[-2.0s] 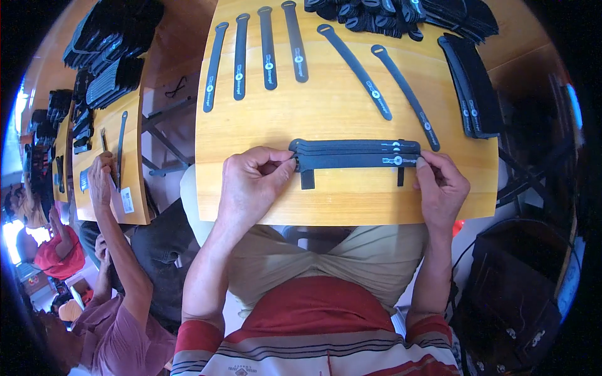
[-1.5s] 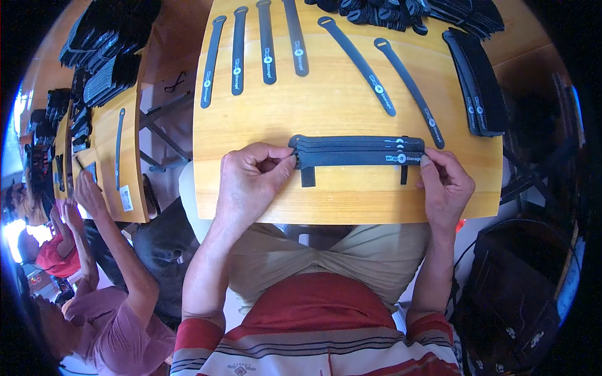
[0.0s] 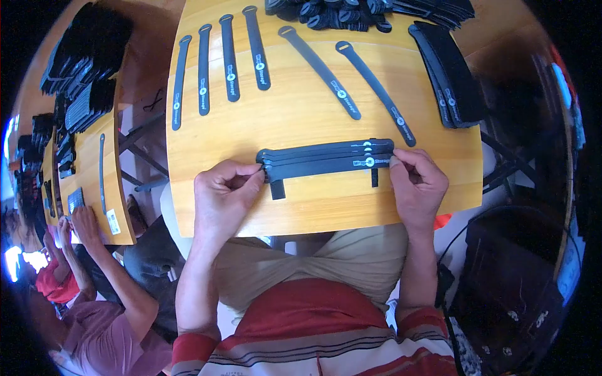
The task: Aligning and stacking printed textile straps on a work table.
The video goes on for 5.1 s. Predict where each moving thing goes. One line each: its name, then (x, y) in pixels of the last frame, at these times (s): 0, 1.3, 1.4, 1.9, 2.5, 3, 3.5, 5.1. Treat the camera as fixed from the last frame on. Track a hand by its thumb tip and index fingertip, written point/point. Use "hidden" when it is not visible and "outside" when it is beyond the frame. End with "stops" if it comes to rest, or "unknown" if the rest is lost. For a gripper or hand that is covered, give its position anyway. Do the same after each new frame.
dark grey printed strap: (379, 90) (379, 90) (379, 90) (379, 90) (379, 90) (379, 90) (379, 90) (411, 237)
left hand: (260, 174)/(260, 172) (257, 175)/(256, 173) (256, 175)/(256, 173) (258, 170)/(259, 169) (260, 164)/(258, 160) (298, 194)/(279, 153) (301, 201)/(287, 156) (318, 249)/(314, 233)
right hand: (393, 160)/(393, 154) (389, 162)/(390, 156) (389, 162)/(390, 156) (388, 162)/(389, 154) (342, 179)/(348, 152) (335, 181)/(348, 151) (342, 182)/(351, 146) (435, 269)/(437, 266)

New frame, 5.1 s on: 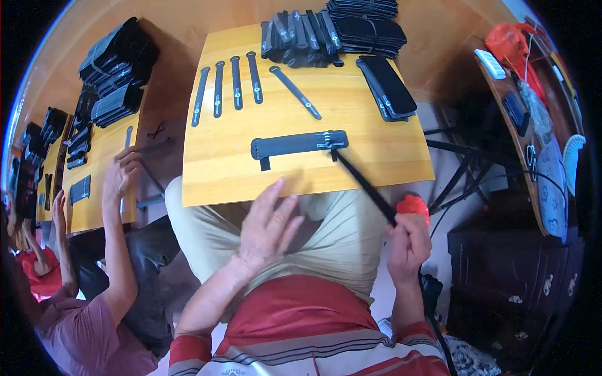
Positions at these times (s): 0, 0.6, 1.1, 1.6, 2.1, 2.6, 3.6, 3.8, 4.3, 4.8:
dark grey printed strap: (367, 189) (321, 207) (305, 168) (301, 153) stops
left hand: (296, 219)/(291, 191) (282, 219)/(280, 209) (259, 175)/(260, 172) (256, 158)/(259, 156) (255, 161)/(255, 162) stops
right hand: (400, 223)/(400, 217) (365, 203)/(362, 195) (357, 163)/(354, 159) (349, 151)/(349, 144) (349, 149)/(348, 144) (348, 151)/(349, 145) stops

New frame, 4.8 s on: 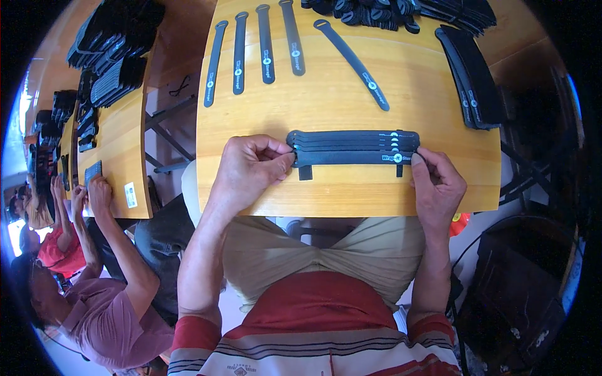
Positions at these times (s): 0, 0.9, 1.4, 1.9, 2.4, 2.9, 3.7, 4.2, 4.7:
left hand: (291, 157)/(290, 155) (287, 157)/(286, 157) (287, 158)/(287, 155) (288, 157)/(288, 156) (288, 156)/(287, 155) (290, 155)/(289, 155) (290, 150)/(276, 145) (288, 166)/(289, 149) (328, 197)/(313, 149)
right hand: (415, 159)/(416, 150) (410, 159)/(413, 152) (413, 157)/(415, 150) (413, 157)/(415, 152) (414, 156)/(416, 151) (414, 154)/(416, 150) (418, 145)/(418, 140) (416, 144)/(416, 139) (364, 163)/(371, 137)

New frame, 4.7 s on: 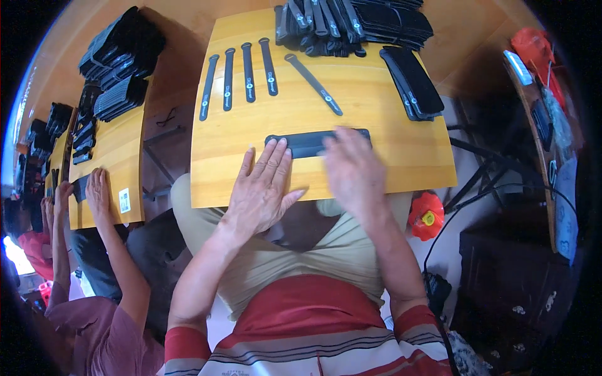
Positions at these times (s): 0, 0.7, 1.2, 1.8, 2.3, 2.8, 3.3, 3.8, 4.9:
dark grey printed strap: (314, 83) (314, 83) (310, 83) (326, 95) (302, 170) (312, 160) (317, 158) stops
left hand: (300, 191)/(285, 152) (281, 189)/(271, 154) unknown
right hand: (327, 158)/(331, 139) (337, 127)/(345, 121) (342, 108)/(347, 108) (365, 131)/(369, 128) (359, 176)/(356, 168) (364, 160)/(364, 152) (371, 155)/(369, 145) (372, 152)/(371, 145) (372, 154)/(372, 149)

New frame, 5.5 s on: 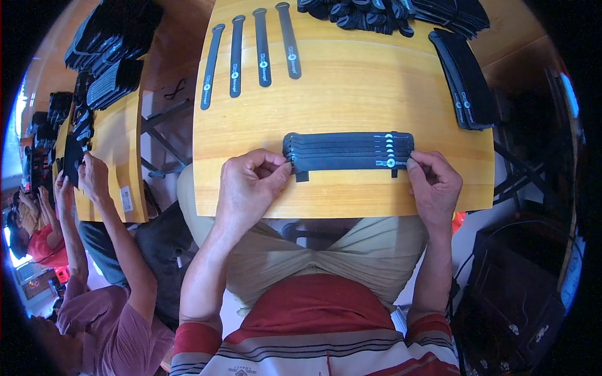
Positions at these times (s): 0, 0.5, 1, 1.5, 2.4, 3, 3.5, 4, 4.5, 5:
left hand: (286, 167)/(284, 168) (283, 166)/(280, 169) (281, 167)/(280, 169) (283, 168)/(282, 170) (284, 167)/(278, 168) (283, 168)/(272, 171) (286, 165)/(275, 169) (286, 165)/(274, 167) (286, 164)/(279, 159) (283, 165)/(284, 159)

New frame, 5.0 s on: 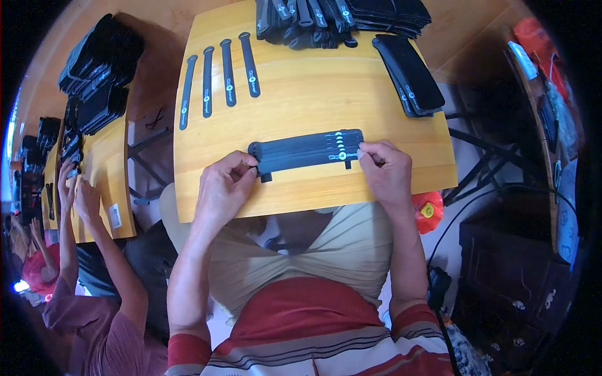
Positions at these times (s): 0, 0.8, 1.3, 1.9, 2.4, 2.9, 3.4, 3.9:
dark grey printed strap: (308, 161) (309, 162) (308, 163) (288, 171) stops
dark grey printed strap: (250, 64) (250, 64) (250, 64) (250, 64) (260, 70) (281, 84) (292, 91) (298, 84)
left hand: (252, 173)/(252, 167) (257, 177)/(254, 166) (289, 198)/(280, 159) (268, 200)/(259, 165) unknown
right hand: (363, 153)/(361, 146) (367, 156)/(370, 146) (341, 178)/(343, 155) (284, 125)/(287, 110) (271, 110)/(277, 103) (313, 114)/(317, 107) (315, 143)/(319, 137) (299, 106)/(306, 90)

